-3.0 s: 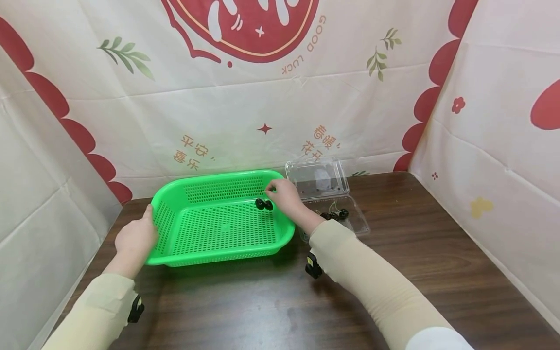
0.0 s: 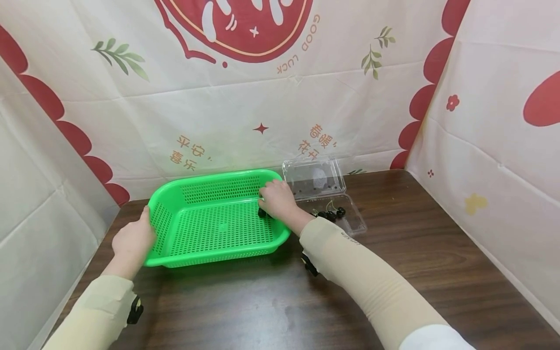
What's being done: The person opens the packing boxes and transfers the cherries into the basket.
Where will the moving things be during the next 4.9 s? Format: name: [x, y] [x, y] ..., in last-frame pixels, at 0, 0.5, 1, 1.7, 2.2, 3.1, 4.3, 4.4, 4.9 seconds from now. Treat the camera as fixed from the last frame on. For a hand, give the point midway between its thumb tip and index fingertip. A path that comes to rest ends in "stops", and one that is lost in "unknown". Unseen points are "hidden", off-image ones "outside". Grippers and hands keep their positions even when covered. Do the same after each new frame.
clear plastic clamshell box: [323, 197] [323, 197] [323, 197] [323, 197] [322, 200] [324, 210] stops
right hand: [269, 199] [266, 195] [271, 191] [287, 188] [299, 187] [311, 208] [312, 220] stops

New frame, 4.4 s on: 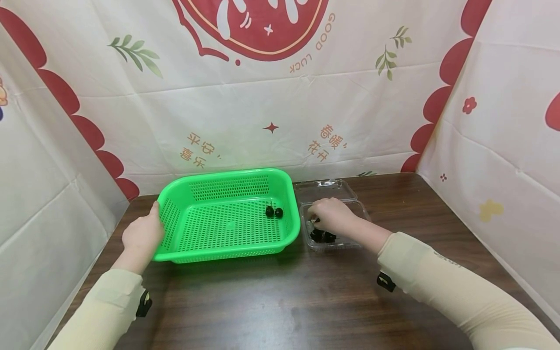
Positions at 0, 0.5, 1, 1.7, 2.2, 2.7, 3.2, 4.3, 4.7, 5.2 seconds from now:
pair of dark cherries: [316, 234] [318, 235] [316, 231] [315, 218] [313, 208] [299, 197] [282, 200] [269, 212] stops
right hand: [321, 222] [324, 225] [326, 221] [327, 209] [325, 199] [315, 189] [297, 192] [281, 204] [280, 206] [279, 208]

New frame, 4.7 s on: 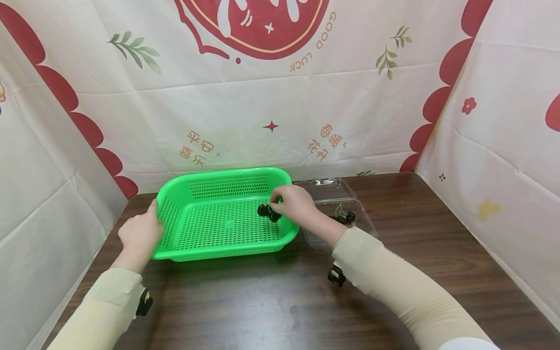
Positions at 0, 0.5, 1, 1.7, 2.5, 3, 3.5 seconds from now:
pair of dark cherries: [269, 212] [268, 214] [269, 216] [271, 219] [273, 223] stops

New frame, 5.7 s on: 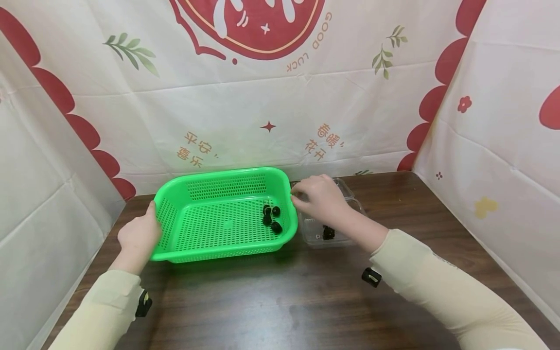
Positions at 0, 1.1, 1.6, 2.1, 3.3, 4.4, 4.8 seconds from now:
pair of dark cherries: [328, 232] [328, 232] [328, 232] [326, 227] [317, 224] [308, 208] [302, 200]
right hand: [301, 197] [326, 205] [328, 210] [330, 215] [328, 214] [326, 196] [321, 185]

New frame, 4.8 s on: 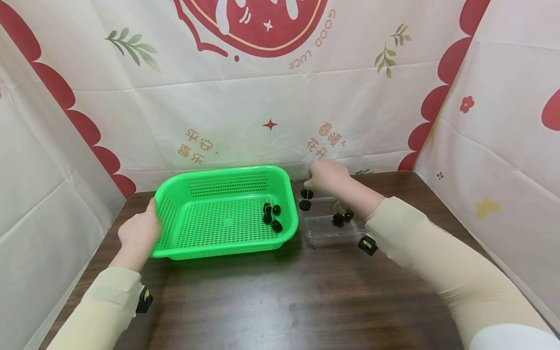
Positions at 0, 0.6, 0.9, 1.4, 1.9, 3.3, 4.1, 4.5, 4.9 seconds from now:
pair of dark cherries: [305, 199] [286, 193] [276, 194] [262, 197] [256, 197] [262, 197] stops
right hand: [322, 184] [303, 178] [294, 178] [280, 184] [273, 185] [271, 183] [268, 182] [276, 185] [281, 186]

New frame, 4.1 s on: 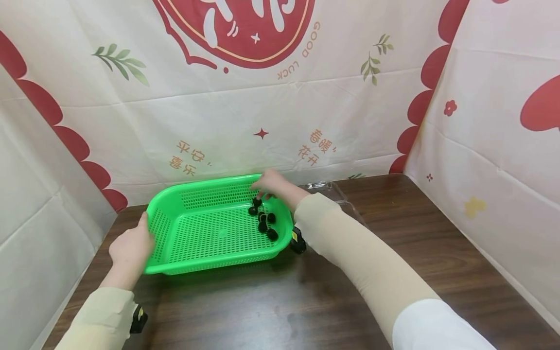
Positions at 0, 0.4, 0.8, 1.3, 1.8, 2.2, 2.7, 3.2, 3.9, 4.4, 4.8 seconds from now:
right hand: [261, 190] [268, 192] [274, 194] [289, 192] [309, 193] [322, 193] [333, 197] [342, 201] stops

